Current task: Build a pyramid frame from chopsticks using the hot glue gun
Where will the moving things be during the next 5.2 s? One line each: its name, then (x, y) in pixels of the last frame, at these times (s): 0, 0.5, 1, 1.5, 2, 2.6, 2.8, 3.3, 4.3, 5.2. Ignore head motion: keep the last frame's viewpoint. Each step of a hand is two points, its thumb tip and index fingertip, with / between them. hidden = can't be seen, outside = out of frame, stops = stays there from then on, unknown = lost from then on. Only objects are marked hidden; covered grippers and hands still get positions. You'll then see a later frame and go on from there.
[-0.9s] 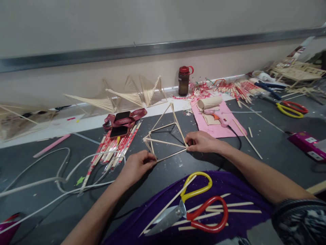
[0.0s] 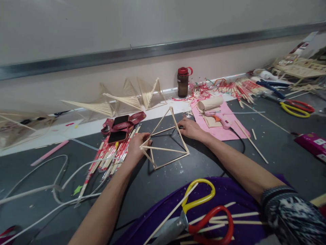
chopstick pyramid frame: (166, 143) (165, 143) (166, 142) (168, 142) (165, 146) (163, 147) (164, 147) (167, 145) (169, 143) (173, 140)
left hand: (151, 141)/(150, 136) (150, 141)/(150, 136) (150, 141)/(151, 136) (150, 141)/(151, 137) (150, 141)/(151, 137) (151, 140)/(151, 136) (151, 140)/(151, 137) (149, 141)/(151, 137) (151, 142)/(150, 137) (152, 146)/(154, 141)
right hand: (179, 130)/(176, 128) (179, 130)/(176, 128) (177, 127)/(176, 127) (177, 128)/(176, 127) (184, 126)/(180, 125) (182, 123)/(179, 124) (184, 123)/(181, 126) (170, 122)/(163, 123) (173, 124)/(171, 125) (180, 122)/(177, 121)

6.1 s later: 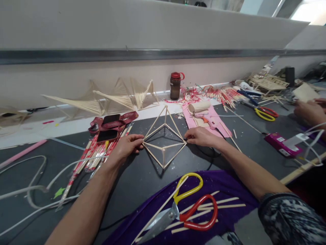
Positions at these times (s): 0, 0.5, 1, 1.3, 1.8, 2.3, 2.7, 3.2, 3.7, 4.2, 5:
chopstick pyramid frame: (165, 138) (164, 138) (161, 137) (161, 138) (161, 138) (162, 138) (161, 139) (161, 140) (162, 140) (160, 141) (153, 147)
left hand: (146, 141)/(145, 139) (147, 144)/(145, 140) (142, 145)/(143, 141) (142, 147)/(143, 142) (134, 145)/(134, 147) unknown
right hand: (189, 141)/(186, 140) (186, 143)/(185, 143) (183, 141)/(182, 140) (183, 142)/(182, 140) (183, 141)/(182, 141) (183, 141)/(182, 142) (182, 143)/(179, 139) (182, 144)/(177, 133) (181, 145)/(176, 136) (178, 150)/(173, 136) (174, 158)/(168, 148)

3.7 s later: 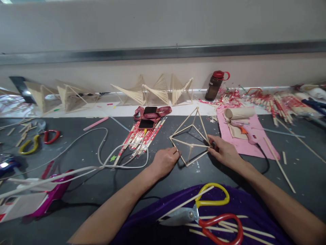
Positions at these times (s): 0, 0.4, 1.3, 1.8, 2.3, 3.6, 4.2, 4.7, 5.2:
chopstick pyramid frame: (191, 139) (189, 139) (182, 143) (181, 142) hidden (172, 126) stops
left hand: (176, 156)/(179, 155) (171, 152)/(174, 152) (165, 166)/(168, 163) (165, 161)/(166, 163) unknown
right hand: (209, 149)/(206, 138) (206, 153)/(203, 138) (201, 160)/(196, 149) (202, 160)/(198, 155) (206, 152)/(202, 151) (191, 133)/(188, 134) (190, 131)/(189, 131) (190, 132)/(189, 131) (196, 134)/(195, 134)

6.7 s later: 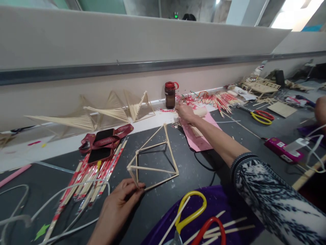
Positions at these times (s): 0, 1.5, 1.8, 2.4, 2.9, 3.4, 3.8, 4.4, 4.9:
right hand: (179, 111)/(177, 112) (199, 169)/(194, 167) (199, 172)/(193, 167) (205, 152)/(198, 148) (196, 163)/(192, 163) (196, 147)/(195, 145) (194, 151)/(193, 149) (193, 150)/(191, 149) (190, 127)/(187, 127)

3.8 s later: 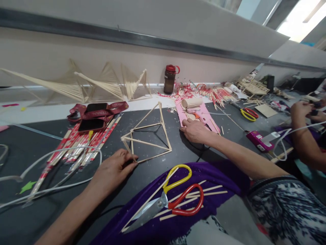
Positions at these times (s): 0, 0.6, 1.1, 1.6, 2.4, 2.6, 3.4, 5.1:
left hand: (138, 163)/(135, 165) (136, 163)/(136, 163) (136, 163)/(135, 164) (135, 163)/(136, 162) (137, 185)/(133, 195) unknown
right hand: (185, 133)/(184, 132) (184, 132)/(183, 132) (184, 111)/(181, 111) (179, 100)/(177, 102) (185, 113)/(185, 116) (182, 140)/(181, 143) (186, 130)/(184, 131) (175, 129)/(172, 129)

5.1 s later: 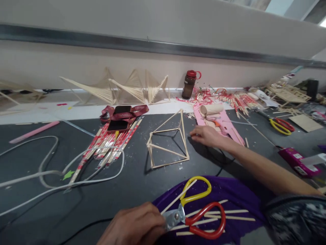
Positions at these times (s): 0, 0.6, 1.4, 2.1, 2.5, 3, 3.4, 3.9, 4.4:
right hand: (194, 135)/(191, 134) (197, 137)/(195, 137) (197, 142)/(195, 141) (196, 141)/(195, 142) (196, 141)/(196, 142) (193, 144)/(191, 145) stops

